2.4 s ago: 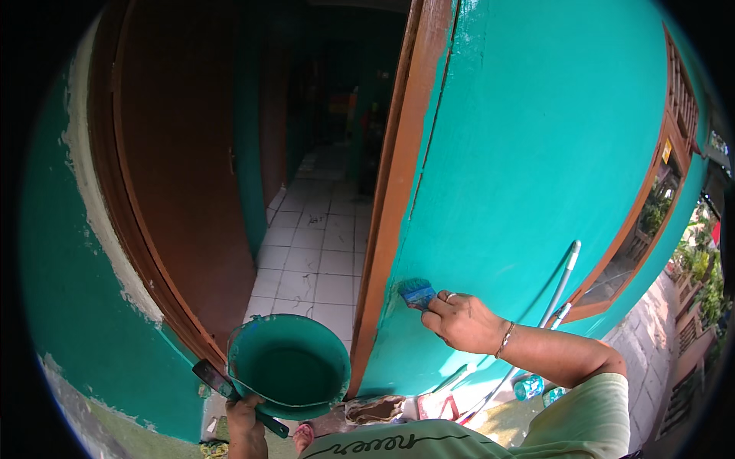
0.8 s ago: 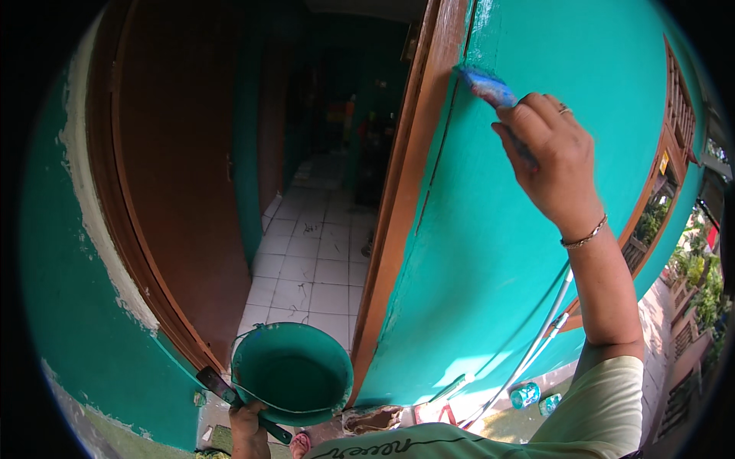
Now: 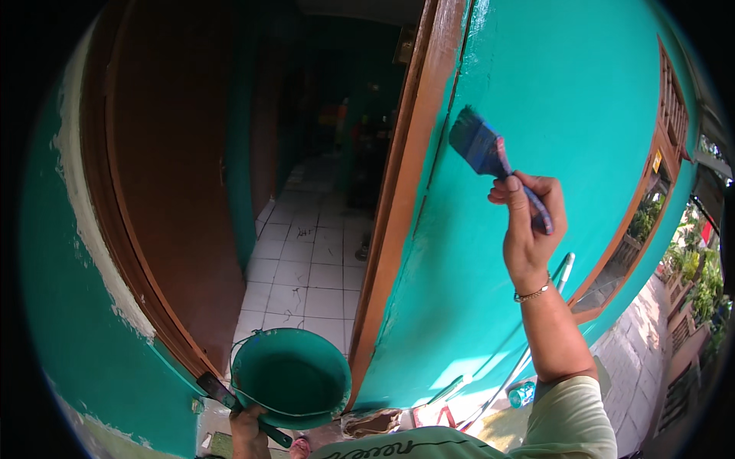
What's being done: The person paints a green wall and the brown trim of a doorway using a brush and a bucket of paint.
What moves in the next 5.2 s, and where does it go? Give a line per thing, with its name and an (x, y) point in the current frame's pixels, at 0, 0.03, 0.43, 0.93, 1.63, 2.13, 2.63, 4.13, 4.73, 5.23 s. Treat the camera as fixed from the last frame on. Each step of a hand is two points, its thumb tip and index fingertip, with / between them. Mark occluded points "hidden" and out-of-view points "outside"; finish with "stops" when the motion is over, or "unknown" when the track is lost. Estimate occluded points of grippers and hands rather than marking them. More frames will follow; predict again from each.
blue paintbrush: (491, 158) (484, 168) (464, 230) (444, 237) (474, 195) (476, 195) (488, 191) (496, 148) (367, 295) (299, 328)
green paint bucket: (291, 378) (291, 378) (283, 370) (280, 357) (284, 349) (284, 351) (290, 347) (296, 345) (304, 341) (303, 342)
paint scraper with green handle: (237, 404) (236, 403) (225, 392) (220, 373) (221, 358) (222, 361) (227, 354) (231, 352) (238, 345) (243, 346)
left hand: (261, 409)/(255, 394) (260, 408)/(254, 393) (251, 399)/(246, 383) (245, 379)/(243, 366) (244, 366)/(244, 355) (247, 368)/(247, 359) (252, 365)/(251, 353) (257, 363)/(255, 351) (266, 362)/(263, 344) (275, 361)/(274, 345)
right hand: (507, 184)/(510, 184) (494, 194)/(499, 195) (469, 259)/(480, 257) (449, 259)/(458, 256) (496, 216)/(499, 213) (491, 215)/(498, 214) (508, 208)/(512, 210) (522, 159)/(527, 163) (388, 303)/(394, 290) (314, 339)/(307, 330)

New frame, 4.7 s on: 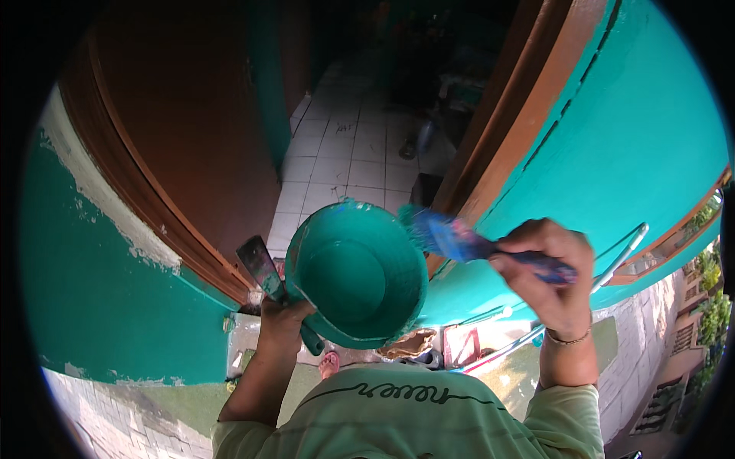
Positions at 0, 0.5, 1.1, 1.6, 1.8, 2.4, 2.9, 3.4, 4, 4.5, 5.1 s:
blue paintbrush: (471, 244) (352, 262) (344, 267) (345, 252) (359, 263) (426, 278) (433, 288) (671, 103) (646, 61) (652, 58) hidden
green paint bucket: (356, 275) (358, 281) (357, 284) (361, 284) (350, 277) (336, 272) (337, 272) (326, 272) stops
paint scraper with green handle: (274, 287) (281, 291) (281, 297) (279, 300) (267, 301) (237, 311) (238, 316) (234, 321) (235, 317) stops
left hand: (310, 305)/(305, 281) (323, 308)/(321, 285) (319, 311)/(319, 292) (322, 315)/(314, 288) (309, 314)/(302, 289) (278, 322)/(268, 295) (279, 325)/(267, 296) (269, 328)/(260, 310) (266, 321)/(262, 307) (271, 318)/(266, 299) (271, 319)/(262, 300)
right hand: (500, 262)/(510, 244) (371, 276)/(363, 266) (357, 275)/(342, 264) (364, 274)/(344, 261) (396, 291)/(371, 278) (459, 319)/(451, 309) (472, 323)/(464, 314) (682, 155)/(685, 141) (678, 101)/(671, 91) (686, 92)/(678, 83) unknown

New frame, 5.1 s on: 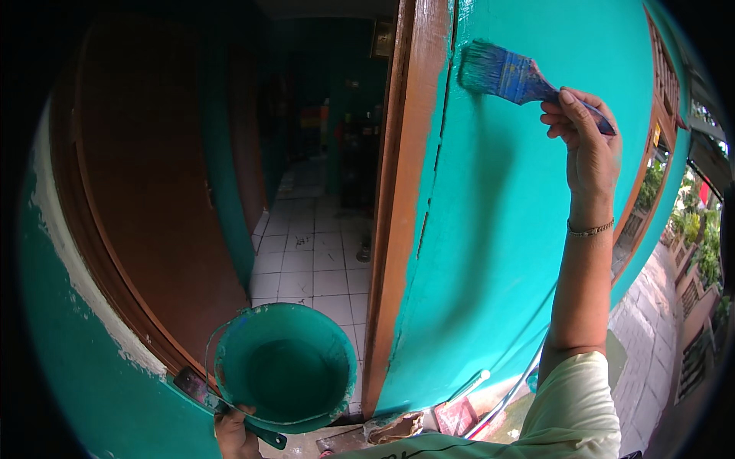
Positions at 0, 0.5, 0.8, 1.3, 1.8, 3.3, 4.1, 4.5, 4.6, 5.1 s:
blue paintbrush: (526, 81) (536, 56) (528, 55) (536, 33) (538, 10) (541, 27) (525, 114) (516, 133) (495, 154) (494, 200)
right hand: (569, 96)/(561, 91) (575, 74)/(566, 69) (563, 67)/(557, 63) (574, 48)/(566, 42) (573, 28)/(565, 23) (581, 39)/(573, 38) (557, 121)/(552, 124) (543, 149)/(542, 150) (525, 169)/(528, 170) (523, 212)/(526, 213)

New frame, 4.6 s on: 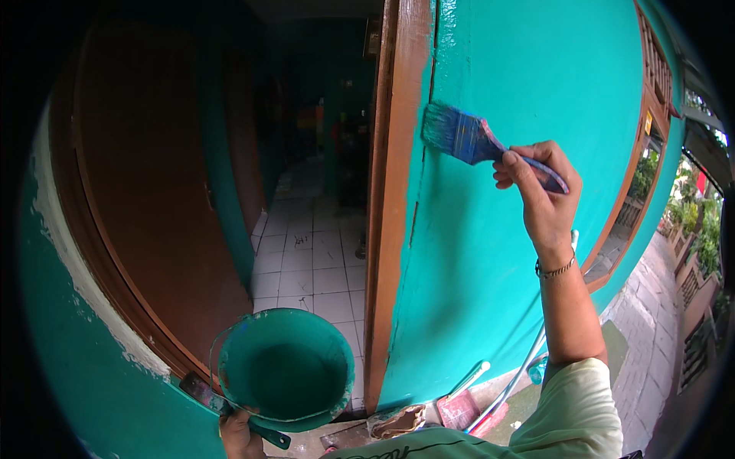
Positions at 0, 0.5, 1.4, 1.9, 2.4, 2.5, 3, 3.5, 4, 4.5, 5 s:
blue paintbrush: (482, 142) (483, 186) (484, 201) (479, 211) (461, 249) (464, 257) (502, 156) (499, 120) (495, 85) (464, 197) (475, 158)
paint scraper with green handle: (224, 407) (225, 408) (223, 402) (225, 399) (225, 399) (225, 398) (225, 400) (225, 400) (225, 399) (228, 395) (229, 391)
left hand: (248, 407)/(242, 398) (253, 412)/(244, 397) (251, 409)/(242, 390) (252, 406)/(245, 387) (251, 406)/(245, 387) (252, 406)/(244, 386) (252, 405)/(247, 387) (252, 404)/(245, 386) (253, 403)/(247, 386) (256, 400)/(247, 381) (258, 396)/(249, 380)
right hand: (512, 156)/(515, 156) (512, 197)/(516, 198) (515, 211)/(518, 210) (501, 230)/(506, 231) (484, 264)/(491, 266) (485, 265)/(492, 268) (530, 172)/(533, 168) (532, 126)/(530, 124) (541, 80)/(533, 79) (485, 216)/(497, 216) (488, 182)/(503, 183)

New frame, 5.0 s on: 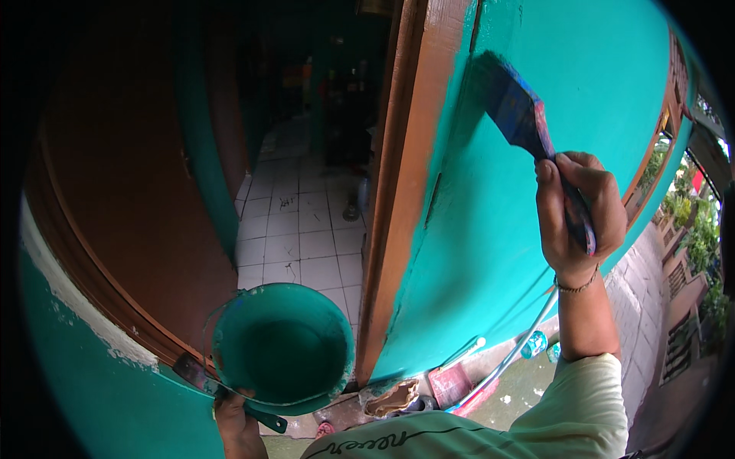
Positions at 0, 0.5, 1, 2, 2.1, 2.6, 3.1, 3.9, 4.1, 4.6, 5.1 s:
blue paintbrush: (531, 129) (541, 107) (570, 87) (574, 57) (548, 53) (566, 65) (582, 34) (592, 47) (572, 42) (596, 24) outside
right hand: (543, 161)/(563, 165) (587, 130)/(582, 126) (612, 124)/(610, 118) (608, 90)/(605, 88) (596, 81)/(594, 79) (601, 87)/(600, 86) (618, 64)/(608, 57) (653, 95)/(635, 67) (627, 74)/(618, 56) (644, 36)/(638, 27) outside/(627, 0)

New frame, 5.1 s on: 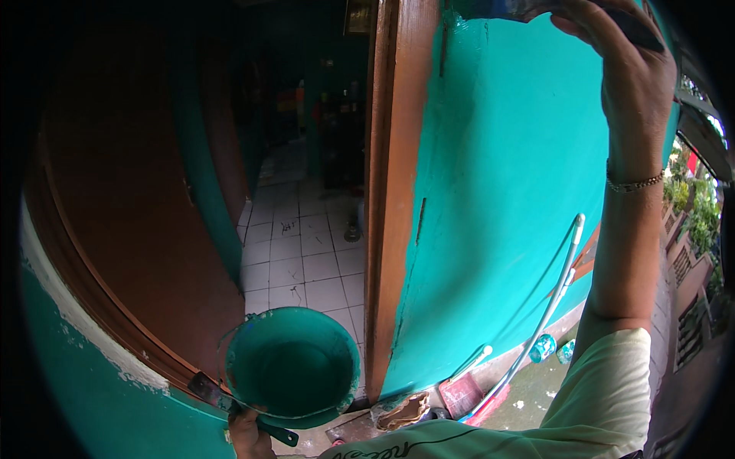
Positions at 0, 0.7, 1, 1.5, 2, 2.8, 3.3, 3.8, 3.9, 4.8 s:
blue paintbrush: (533, 8) (537, 8) outside outside outside outside (538, 25) (528, 41) (512, 58) (504, 172)
right hand: outside outside/(570, 5) outside outside outside outside (567, 28)/(569, 29) (554, 52)/(563, 56) (536, 66)/(549, 70) (523, 185)/(540, 180)

